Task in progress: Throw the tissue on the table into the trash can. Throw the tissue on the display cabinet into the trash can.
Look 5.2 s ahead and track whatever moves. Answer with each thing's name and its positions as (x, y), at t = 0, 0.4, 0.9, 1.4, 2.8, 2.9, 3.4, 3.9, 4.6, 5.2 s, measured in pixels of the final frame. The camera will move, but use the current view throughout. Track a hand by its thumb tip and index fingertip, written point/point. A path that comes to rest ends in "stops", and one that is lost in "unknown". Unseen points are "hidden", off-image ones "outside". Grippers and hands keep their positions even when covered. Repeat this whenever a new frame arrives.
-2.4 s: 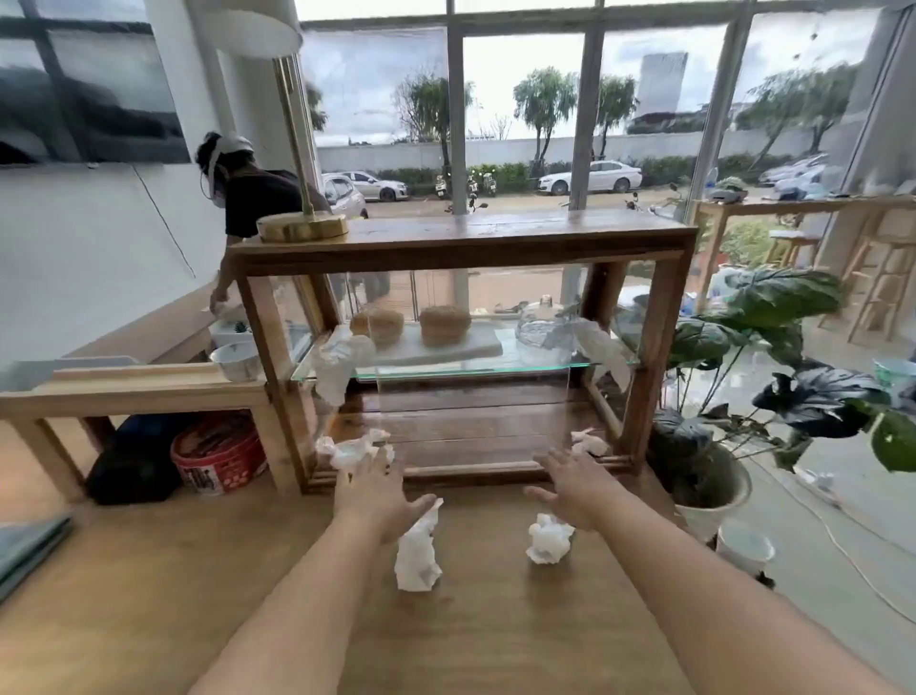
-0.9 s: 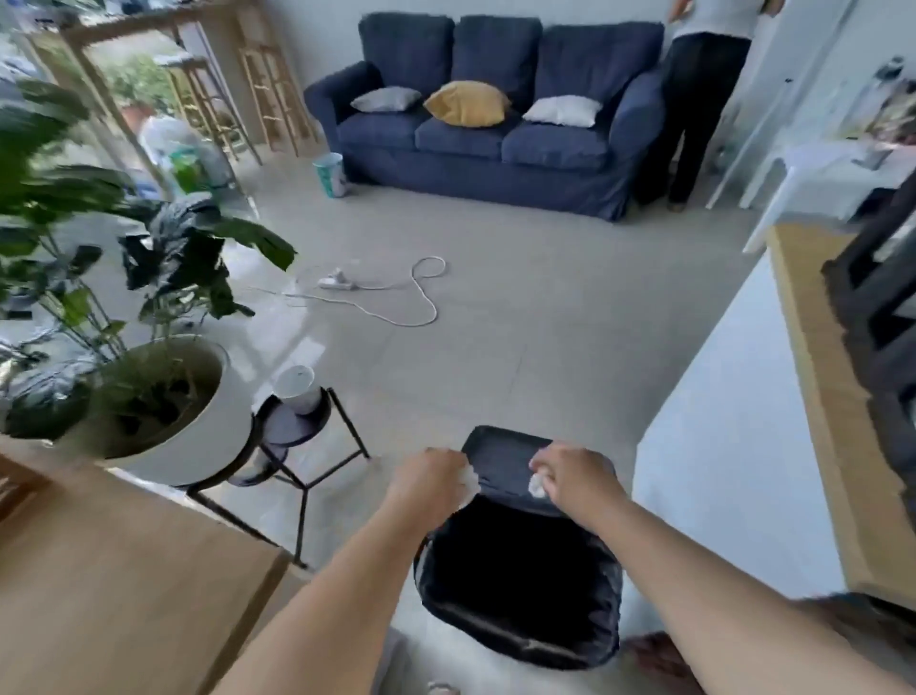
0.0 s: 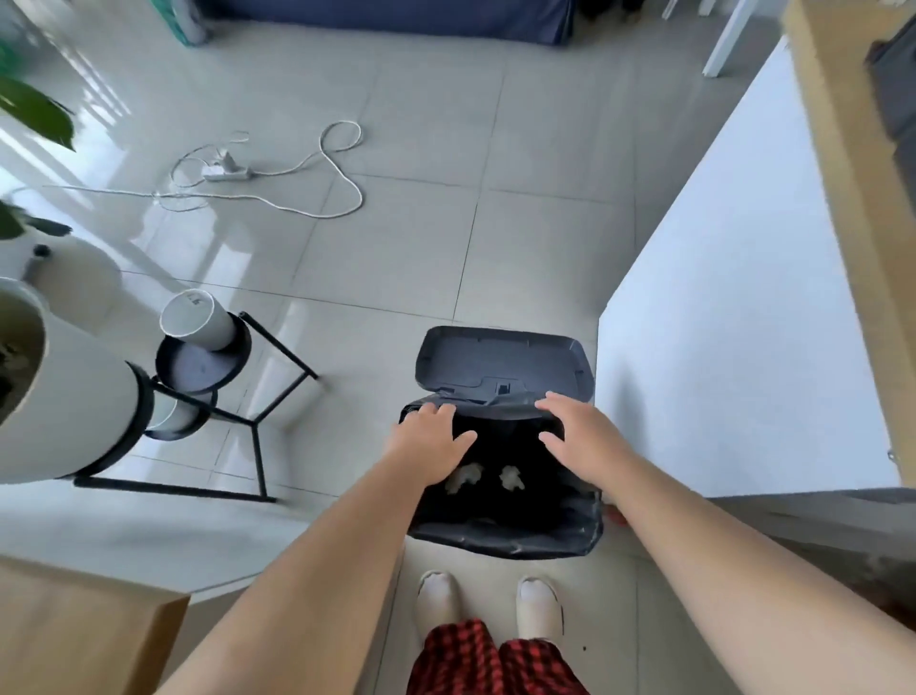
twisted white tissue: outside outside outside hidden hidden outside (296, 350) (469, 447) (479, 502) hidden
small crumpled white tissue: outside outside outside outside outside outside (459, 315) (543, 447) (519, 500) hidden
left hand: (472, 429)/(450, 407) (290, 318)/(245, 282) unknown
right hand: (540, 433)/(534, 401) (410, 302)/(391, 240) unknown

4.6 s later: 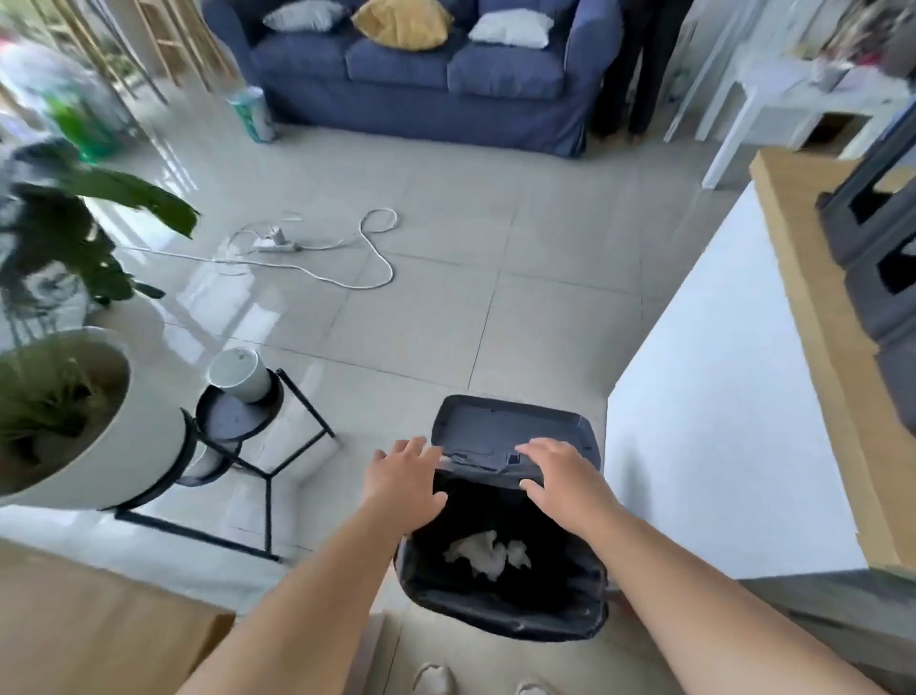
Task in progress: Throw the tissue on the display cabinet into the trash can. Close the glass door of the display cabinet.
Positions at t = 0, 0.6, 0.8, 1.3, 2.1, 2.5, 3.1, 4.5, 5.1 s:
large crumpled white tissue: hidden hidden hidden hidden hidden hidden outside (483, 534) (483, 534)
large elongated white tissue: hidden hidden hidden hidden outside outside outside (505, 535) (505, 535)
left hand: (443, 483)/(438, 439) outside unknown
right hand: (522, 474)/(516, 437) outside outside unknown

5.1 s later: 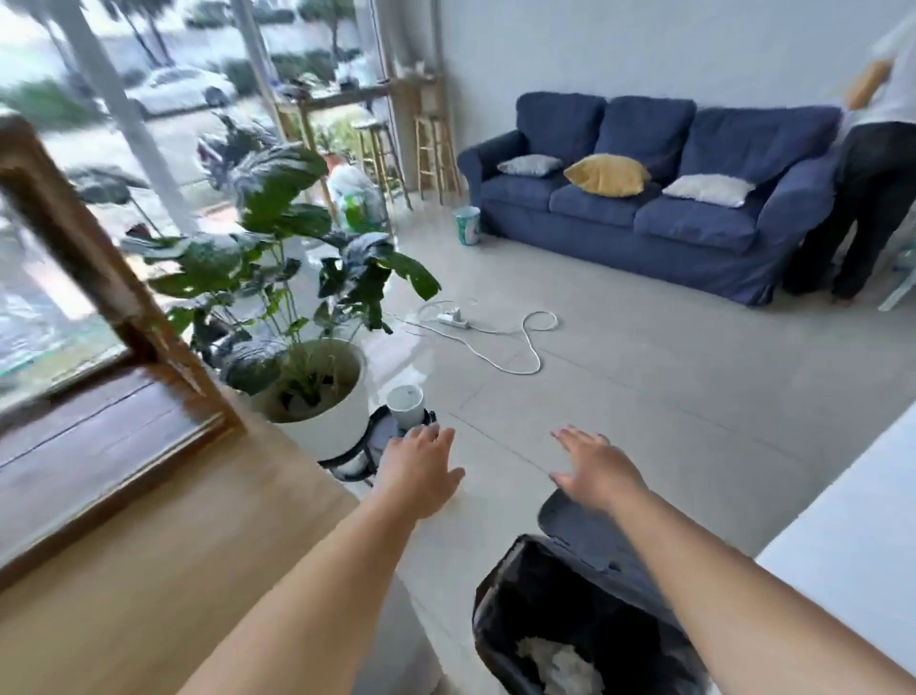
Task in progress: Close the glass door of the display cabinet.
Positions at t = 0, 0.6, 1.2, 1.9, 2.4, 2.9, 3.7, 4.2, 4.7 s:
left hand: (463, 463)/(451, 426) outside outside outside outside outside outside outside outside
right hand: (549, 468)/(552, 423) (122, 514)/(101, 440) outside outside outside outside outside outside outside

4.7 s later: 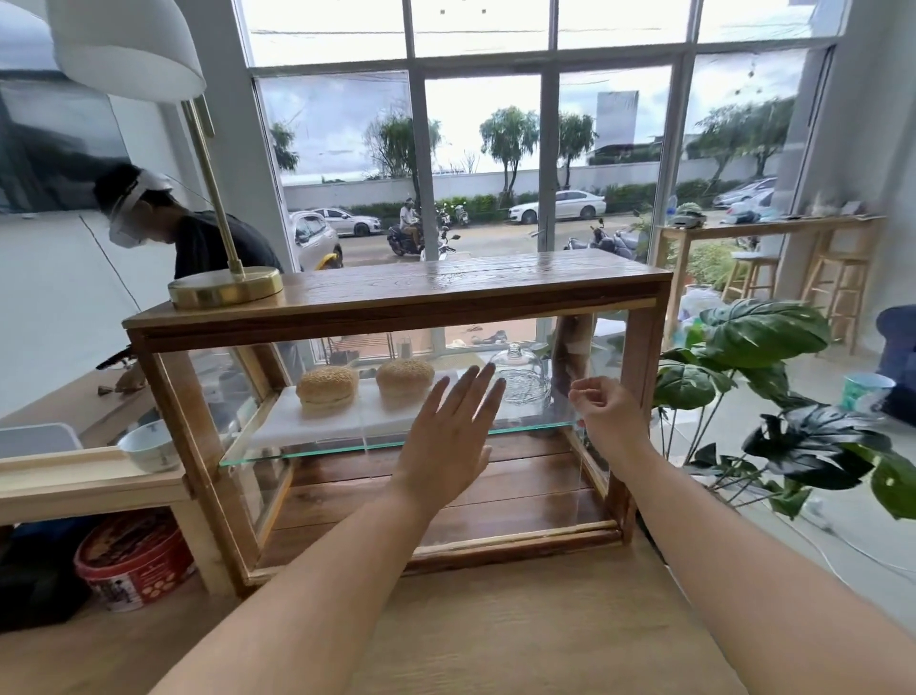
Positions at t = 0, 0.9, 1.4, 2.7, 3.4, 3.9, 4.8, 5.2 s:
sliding glass door: (482, 437) (499, 429) (497, 430) (504, 432) (499, 427) (505, 433) (509, 429) (512, 429)
left hand: (487, 457)/(489, 382) (461, 439)/(511, 366) (456, 435)/(517, 368) (427, 447)/(486, 368) (458, 442)/(506, 364) (456, 439)/(505, 360) (468, 442)/(535, 376) (486, 440)/(554, 373)
right hand: (573, 391)/(571, 387) (497, 471)/(581, 421) (481, 451)/(570, 418) (506, 487)/(478, 409) (523, 476)/(491, 400) (510, 481)/(540, 400) (470, 453)/(567, 454) (490, 450)/(586, 450)

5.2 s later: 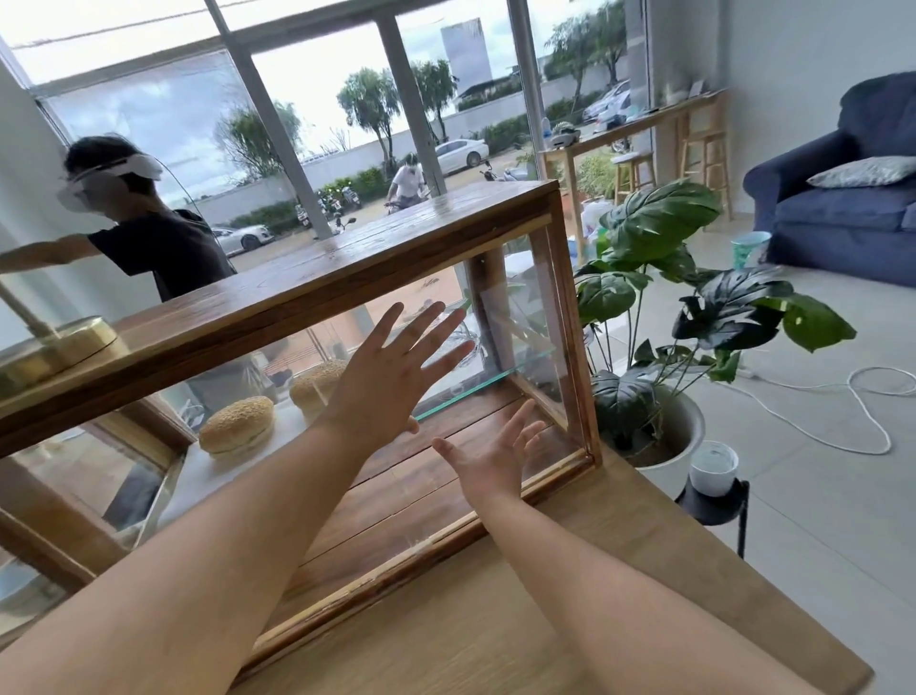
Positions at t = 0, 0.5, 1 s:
sliding glass door: (451, 404) (455, 410) (478, 376)
left hand: (426, 427)/(472, 330) (434, 432)/(463, 344) (421, 563)/(398, 484)
right hand: (435, 435)/(532, 397) (454, 442)/(540, 397) (465, 546)/(476, 474)

